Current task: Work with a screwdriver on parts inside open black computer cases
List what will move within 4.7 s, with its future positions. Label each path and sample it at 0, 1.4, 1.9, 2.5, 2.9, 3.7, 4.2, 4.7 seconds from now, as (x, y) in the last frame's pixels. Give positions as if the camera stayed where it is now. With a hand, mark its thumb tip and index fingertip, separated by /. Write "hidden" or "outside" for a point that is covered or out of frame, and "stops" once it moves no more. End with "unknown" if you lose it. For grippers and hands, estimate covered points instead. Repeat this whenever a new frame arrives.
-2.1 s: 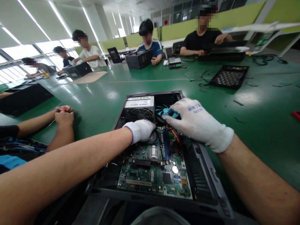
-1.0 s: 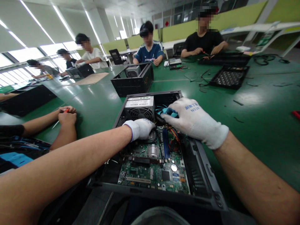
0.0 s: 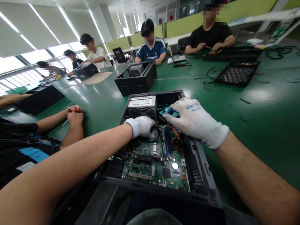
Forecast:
black computer case with green motherboard: (157, 149) (156, 147) (149, 144) (104, 122) (70, 116) stops
black computer case with dark motherboard: (136, 78) (136, 78) (136, 78) (136, 78) (136, 78) (135, 83) (140, 101) (153, 127)
left hand: (151, 136)/(153, 128) (157, 128)/(156, 127) (146, 128)/(144, 130) (131, 152)/(132, 152) (129, 145)/(129, 147) (129, 145)/(129, 148) (128, 144)/(129, 146) (113, 159)/(113, 163)
right hand: (165, 115)/(171, 114) (185, 121)/(195, 105) (175, 132)/(175, 114) (109, 110)/(116, 101) (125, 96)/(132, 87) (135, 85)/(136, 81) (137, 105)/(147, 102) (162, 163)/(175, 162)

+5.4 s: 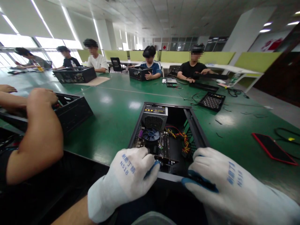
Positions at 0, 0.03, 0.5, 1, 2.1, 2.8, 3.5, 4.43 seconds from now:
black CPU cooler fan: (151, 136) (151, 136) (151, 136) (151, 135) (153, 135) (153, 134) (154, 129) hidden
right hand: (185, 183)/(194, 181) (183, 178)/(191, 174) (158, 143)/(157, 134) (160, 142)/(158, 140) (159, 143)/(156, 139) (159, 144)/(156, 140) (158, 139)/(157, 136) unknown

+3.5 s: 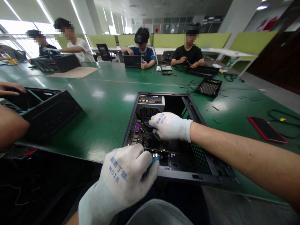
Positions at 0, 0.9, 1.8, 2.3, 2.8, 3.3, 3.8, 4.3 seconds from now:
black computer case with dark motherboard: (169, 136) (169, 137) (169, 137) (167, 138) (167, 138) (170, 138) (172, 143) (172, 143)
black CPU cooler fan: (150, 121) hidden (175, 112) (175, 112) (175, 112) (175, 112) hidden hidden
RAM stick: hidden hidden hidden (164, 132) (170, 142) stops
left hand: (153, 159)/(145, 169) (153, 158)/(145, 169) (153, 158)/(144, 168) (154, 159)/(145, 169) (153, 159)/(146, 168) (153, 158)/(145, 167) (157, 134)/(157, 128) (147, 135)/(153, 126)

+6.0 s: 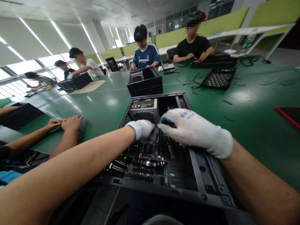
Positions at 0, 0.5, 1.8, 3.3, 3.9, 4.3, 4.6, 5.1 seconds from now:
black computer case with dark motherboard: (159, 150) (159, 150) (159, 150) (90, 126) (55, 125) stops
black computer case with dark motherboard: (145, 82) (145, 82) (145, 82) (145, 82) (143, 85) (144, 87) (145, 97) (152, 127)
left hand: (150, 136)/(152, 133) (149, 137)/(151, 133) (148, 142)/(152, 134) (132, 153)/(133, 155) (129, 149)/(129, 152) (131, 149)/(130, 151) (130, 149)/(130, 151) (113, 152)/(112, 157)
right hand: (159, 126)/(164, 126) (159, 126)/(164, 126) (159, 125)/(164, 127) (105, 111)/(107, 107) (142, 86)/(143, 82) (142, 90)/(144, 85) (139, 101)/(144, 96) (146, 151)/(154, 146)

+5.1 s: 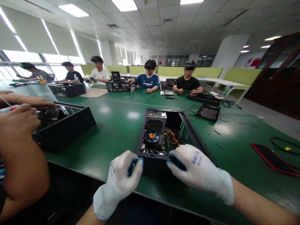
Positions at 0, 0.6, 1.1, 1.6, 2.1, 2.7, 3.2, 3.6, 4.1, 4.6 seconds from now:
black computer case with dark motherboard: (169, 142) (179, 162) (185, 166) (184, 166) (182, 165) (183, 164) (183, 164) (183, 164) (185, 165) (182, 169)
CPU cooler fan with orange logo: (151, 137) (151, 137) (151, 137) (153, 156) (151, 155) (178, 146) (179, 139) (176, 138) (181, 138) hidden
left hand: (140, 160)/(138, 165) (173, 193)/(165, 199) (173, 194)/(165, 198) (172, 193)/(164, 198) (172, 192)/(164, 199) (171, 194)/(164, 198) (170, 193)/(163, 199) (170, 192)/(163, 199) (169, 190)/(166, 194) (167, 155)/(165, 149)
right hand: (168, 163)/(172, 160) (189, 216)/(183, 202) (166, 171)/(167, 161) (160, 169)/(157, 166) (160, 170)/(157, 166) (179, 148)/(179, 148) (180, 143)/(179, 141) (175, 138)/(176, 138) (178, 133)/(180, 136) (180, 134)/(180, 135)

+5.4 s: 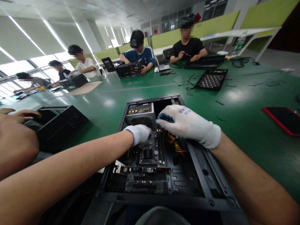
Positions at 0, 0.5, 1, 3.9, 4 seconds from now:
black computer case with dark motherboard: (160, 156) (160, 156) (160, 156) (101, 140) (88, 138)
left hand: (147, 142)/(149, 136) (146, 141)/(151, 135) (148, 141)/(151, 135) (70, 122)/(80, 120) (95, 139)/(101, 135)
right hand: (157, 121)/(160, 118) (157, 121)/(161, 118) (157, 122)/(161, 120) (121, 114)/(123, 115) (113, 112)/(117, 113)

